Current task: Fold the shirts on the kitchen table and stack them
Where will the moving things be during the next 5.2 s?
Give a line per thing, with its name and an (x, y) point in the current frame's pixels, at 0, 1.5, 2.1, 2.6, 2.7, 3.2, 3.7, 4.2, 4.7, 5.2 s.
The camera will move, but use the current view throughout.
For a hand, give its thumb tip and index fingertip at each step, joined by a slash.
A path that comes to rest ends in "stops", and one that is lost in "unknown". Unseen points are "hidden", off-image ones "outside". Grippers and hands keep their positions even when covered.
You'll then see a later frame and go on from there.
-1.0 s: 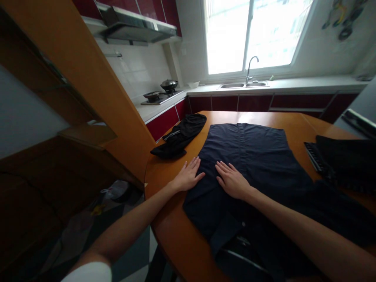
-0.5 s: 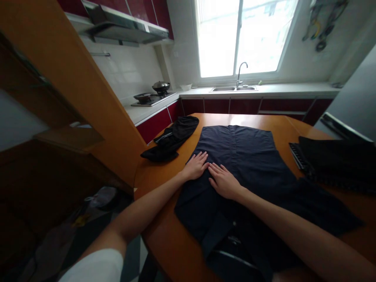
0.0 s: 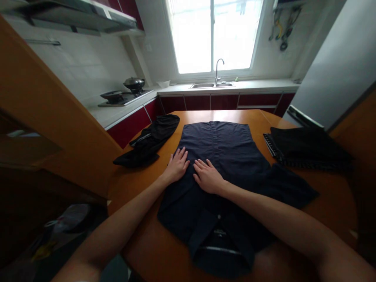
left hand: (189, 161)/(188, 152) (182, 159)/(180, 152) (188, 163)/(191, 154) (185, 160)/(187, 151) (190, 162)/(193, 153) (190, 162)/(188, 153) (185, 158)/(182, 149) (193, 166)/(194, 157) (193, 164)/(195, 154) (200, 169)/(202, 158)
right hand: (194, 175)/(192, 165) (194, 176)/(190, 169) (194, 175)/(191, 173) (192, 176)/(192, 178) (192, 175)/(193, 179) (192, 176)/(193, 179) (192, 176)/(192, 178) (193, 175)/(194, 178) (236, 163)/(231, 163) (302, 184)/(305, 181)

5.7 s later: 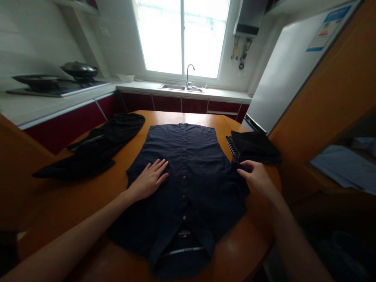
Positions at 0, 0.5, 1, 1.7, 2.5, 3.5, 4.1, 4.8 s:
right hand: (237, 171)/(236, 168) (226, 153)/(223, 152) (229, 166)/(229, 166) (227, 164)/(229, 166) (236, 165)/(231, 166) (232, 164)/(233, 167) (229, 179)/(234, 177) (229, 163)/(229, 166)

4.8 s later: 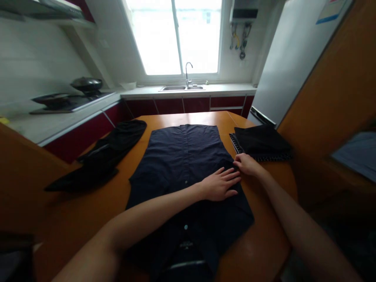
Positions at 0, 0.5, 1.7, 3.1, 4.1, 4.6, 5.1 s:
left hand: (239, 194)/(243, 179) (239, 201)/(246, 186) (238, 198)/(246, 185) (226, 176)/(226, 162) (230, 183)/(227, 166) (230, 182)/(226, 165) (225, 180)/(226, 165)
right hand: (235, 163)/(235, 165) (237, 162)/(239, 164) (240, 163)/(239, 165) (226, 158)/(225, 152) (231, 159)/(226, 150) (227, 158)/(222, 151) (234, 189)/(227, 173)

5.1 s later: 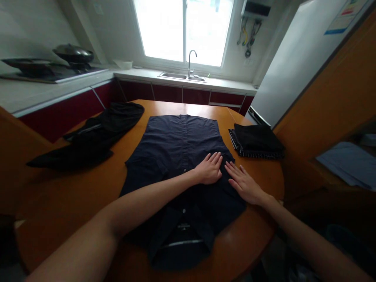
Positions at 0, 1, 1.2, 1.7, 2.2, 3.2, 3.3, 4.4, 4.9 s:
right hand: (229, 180)/(224, 166) (228, 168)/(227, 158) (231, 166)/(231, 157) (228, 170)/(225, 159) (231, 167)/(230, 159) (237, 163)/(232, 162) (237, 163)/(233, 162) (237, 159)/(235, 157) (227, 167)/(227, 156)

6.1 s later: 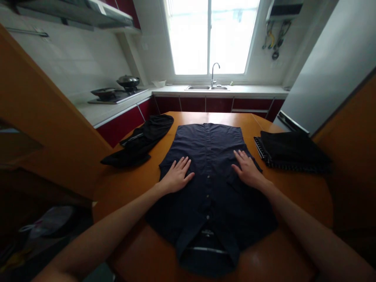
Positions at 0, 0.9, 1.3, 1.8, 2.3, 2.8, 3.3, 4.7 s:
left hand: (193, 172)/(192, 161) (184, 162)/(185, 157) (185, 163)/(186, 159) stops
right hand: (235, 161)/(234, 150) (247, 162)/(249, 161) (249, 160)/(247, 157) (240, 160)/(238, 154) (228, 174)/(229, 173) (231, 179)/(228, 180) (229, 169)/(227, 159) (261, 171)/(262, 172)

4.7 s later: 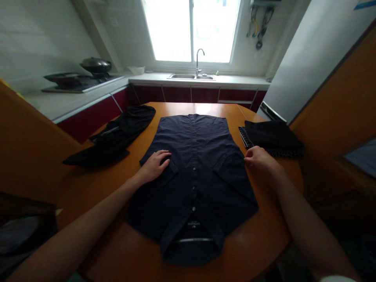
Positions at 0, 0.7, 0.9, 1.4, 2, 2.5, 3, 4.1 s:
left hand: (170, 160)/(172, 155) (170, 160)/(172, 155) (170, 160)/(172, 155) (170, 160)/(172, 155) (172, 162)/(175, 153) (177, 168)/(179, 156) (178, 182)/(187, 165) (171, 220)/(175, 221)
right hand: (246, 160)/(246, 161) (248, 161)/(246, 161) (249, 160)/(245, 160) (244, 156)/(245, 156) (242, 147)/(242, 150) (216, 161)/(215, 151) (211, 175)/(202, 162) (211, 215)/(207, 216)

